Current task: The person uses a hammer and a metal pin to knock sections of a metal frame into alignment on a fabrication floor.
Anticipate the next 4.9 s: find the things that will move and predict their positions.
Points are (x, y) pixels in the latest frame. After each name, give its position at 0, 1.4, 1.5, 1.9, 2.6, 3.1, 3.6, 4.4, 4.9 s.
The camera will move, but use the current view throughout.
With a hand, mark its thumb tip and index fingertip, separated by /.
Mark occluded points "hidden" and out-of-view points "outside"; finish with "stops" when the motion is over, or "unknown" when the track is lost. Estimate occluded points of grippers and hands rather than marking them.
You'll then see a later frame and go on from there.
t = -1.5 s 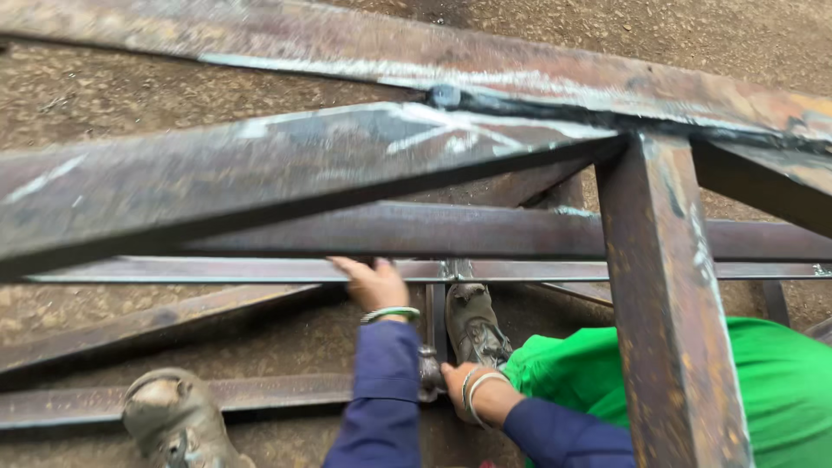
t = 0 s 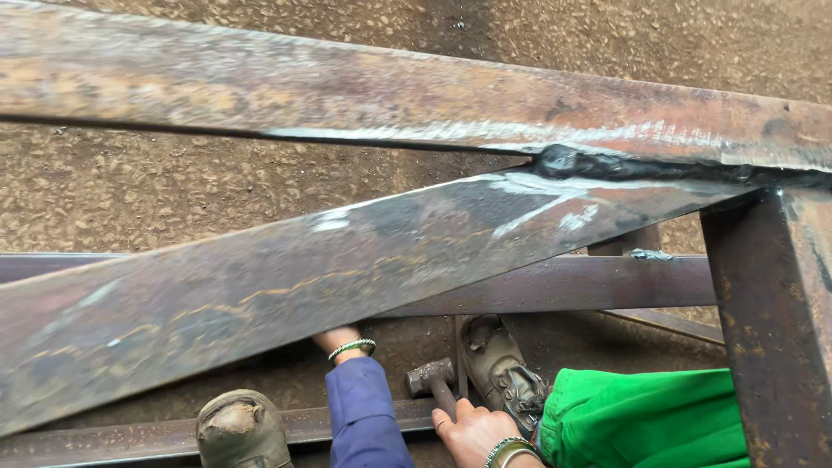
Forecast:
rusty metal hammer: (438, 387) (434, 389) (435, 389) (435, 391) (442, 390) (435, 347) (434, 347) (489, 356) (536, 374)
metal pin (chisel): hidden hidden hidden hidden (300, 437) (378, 395) (418, 377) (436, 391) (443, 386)
left hand: (342, 299)/(330, 289) (381, 193)/(376, 192) (378, 193)/(372, 191) (350, 197)/(344, 194) (283, 423)/(276, 418) (369, 378)/(361, 381) (422, 379)/(424, 369) (442, 391)/(445, 380) (450, 389)/(450, 382)
right hand: (455, 438)/(441, 413) (441, 432)/(432, 410) (445, 435)/(434, 413) (454, 440)/(444, 412) (476, 452)/(473, 412) (471, 397)/(462, 361) (465, 396)/(458, 353) (508, 409)/(505, 380) (552, 433)/(546, 394)

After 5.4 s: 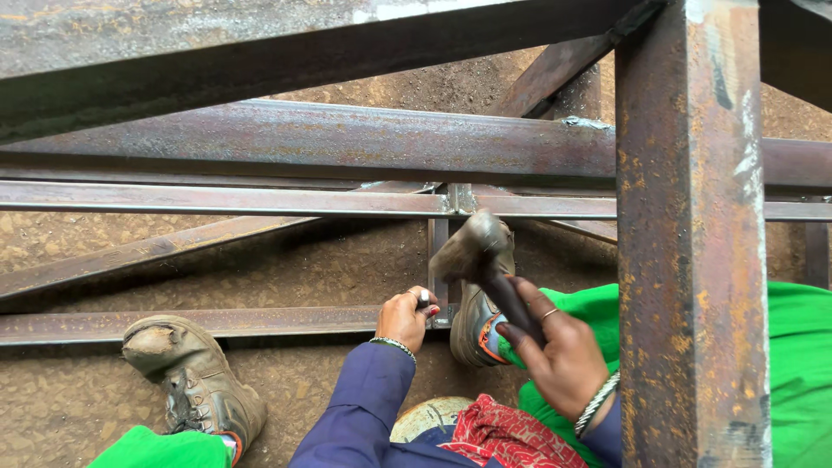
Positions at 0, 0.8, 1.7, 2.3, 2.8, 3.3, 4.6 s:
rusty metal hammer: (489, 274) (473, 275) (497, 268) (471, 291) (479, 272) (477, 270) (462, 294)
left hand: (431, 308)/(431, 301) (425, 297)/(426, 292) (440, 302)/(438, 297) (440, 304)/(432, 297) (423, 301)/(421, 289) (418, 308)/(431, 297) (411, 307)/(420, 290)
right hand: (507, 329)/(521, 279) (492, 321)/(501, 279) (508, 318)/(525, 267) (502, 342)/(494, 289) (490, 318)/(496, 270) (495, 323)/(499, 276) (481, 336)/(483, 291)

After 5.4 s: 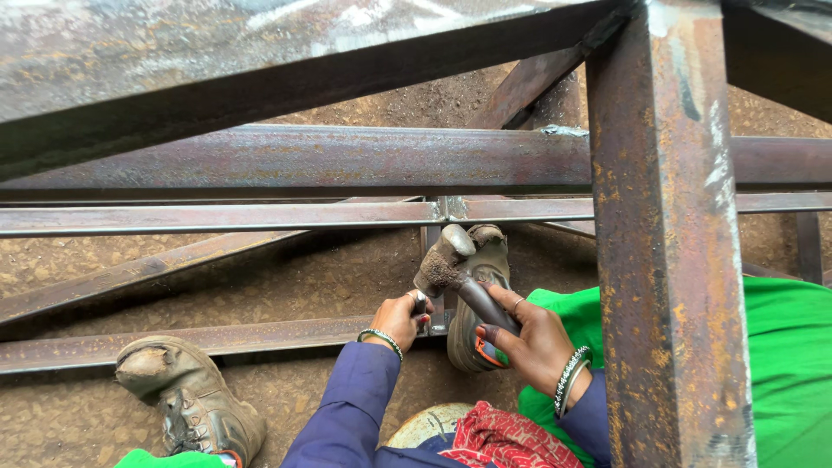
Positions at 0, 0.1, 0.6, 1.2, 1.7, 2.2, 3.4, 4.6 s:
rusty metal hammer: (464, 283) (469, 281) (454, 300) (450, 289) (451, 289) (452, 289) (461, 284) (450, 285)
metal pin (chisel): (420, 306) (421, 307) (412, 304) (389, 303) (409, 294) (414, 308) (415, 306) hidden
left hand: (416, 320)/(430, 311) (417, 320)/(429, 312) (414, 315)/(420, 303) (386, 294)/(380, 290) (411, 301)/(411, 282) (418, 307)/(417, 284) (417, 310)/(416, 302) (420, 306)/(417, 296)
right hand: (481, 331)/(486, 282) (488, 332)/(494, 282) (482, 343)/(480, 302) (472, 335)/(475, 290) (473, 336)/(472, 289) (475, 337)/(475, 291) (481, 332)/(483, 279) (477, 334)/(471, 284)

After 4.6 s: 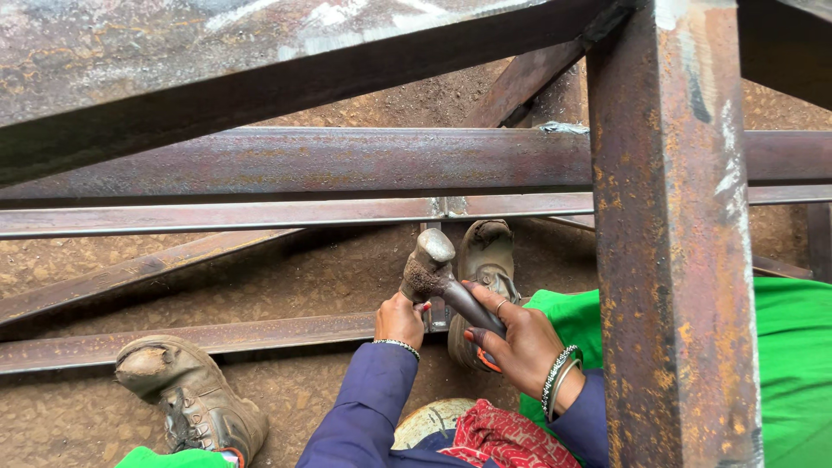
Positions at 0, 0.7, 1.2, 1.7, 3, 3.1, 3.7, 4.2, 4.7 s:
rusty metal hammer: (447, 285) (443, 315) (457, 279) (450, 278) (445, 301) (440, 309) (452, 292) (450, 290) (440, 298)
metal pin (chisel): hidden hidden (378, 289) (385, 304) (403, 328) (408, 327) (392, 328) stops
left hand: (418, 304)/(416, 294) (415, 313)/(418, 292) (384, 284)/(373, 283) (384, 300)/(374, 295) (416, 322)/(399, 322) (420, 324)/(403, 321) (403, 320)/(391, 320) (393, 326)/(383, 325) (397, 324)/(385, 325)
right hand: (476, 335)/(469, 284) (477, 359)/(460, 301) (480, 331)/(477, 279) (469, 333)/(469, 280) (476, 356)/(469, 297) (476, 366)/(465, 304) (485, 346)/(476, 288) (472, 346)/(470, 287) (465, 353)/(460, 296)

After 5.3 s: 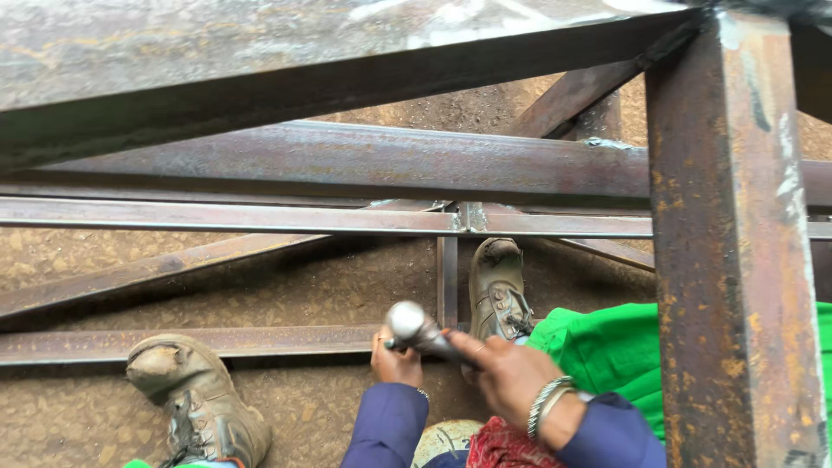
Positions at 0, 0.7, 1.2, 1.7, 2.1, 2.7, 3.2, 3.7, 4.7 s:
rusty metal hammer: (429, 337) (473, 278) (466, 282) (435, 299) (425, 318) (453, 287) (451, 287) (442, 290) (457, 283)
metal pin (chisel): (393, 343) (401, 328) (404, 329) (409, 330) (408, 334) (407, 325) (405, 327) (410, 327) (409, 319)
right hand: (472, 373)/(449, 333) (492, 333)/(492, 278) (487, 336)/(487, 276) (468, 347)/(454, 291) (473, 360)/(439, 312) (476, 332)/(466, 278) (475, 333)/(466, 279) (468, 337)/(457, 283) (484, 326)/(470, 276)

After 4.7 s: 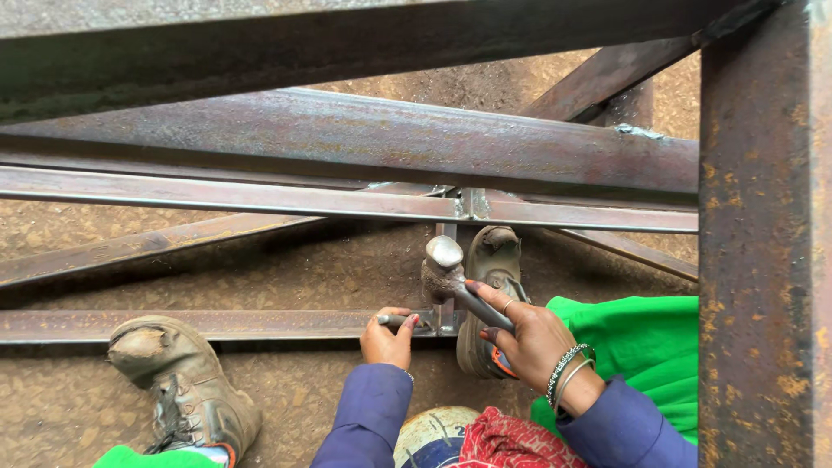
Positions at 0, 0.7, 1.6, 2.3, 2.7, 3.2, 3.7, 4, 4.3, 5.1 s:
rusty metal hammer: (456, 287) (437, 297) (453, 285) (412, 321) (429, 301) (454, 290) stops
left hand: (414, 318)/(405, 315) (415, 320)/(406, 318) (413, 312)/(404, 311) (423, 320)/(413, 306) (431, 319)/(418, 315) (435, 322)/(424, 314) (398, 308)/(384, 305) (401, 313)/(384, 314) (412, 311)/(395, 308) (409, 307)/(392, 306)
right hand: (483, 334)/(470, 280) (467, 344)/(451, 287) (478, 330)/(465, 277) (471, 356)/(427, 320) (482, 353)/(450, 301) (501, 333)/(467, 293) (476, 334)/(467, 276) (479, 335)/(463, 280) (471, 337)/(460, 279) (476, 338)/(468, 278)

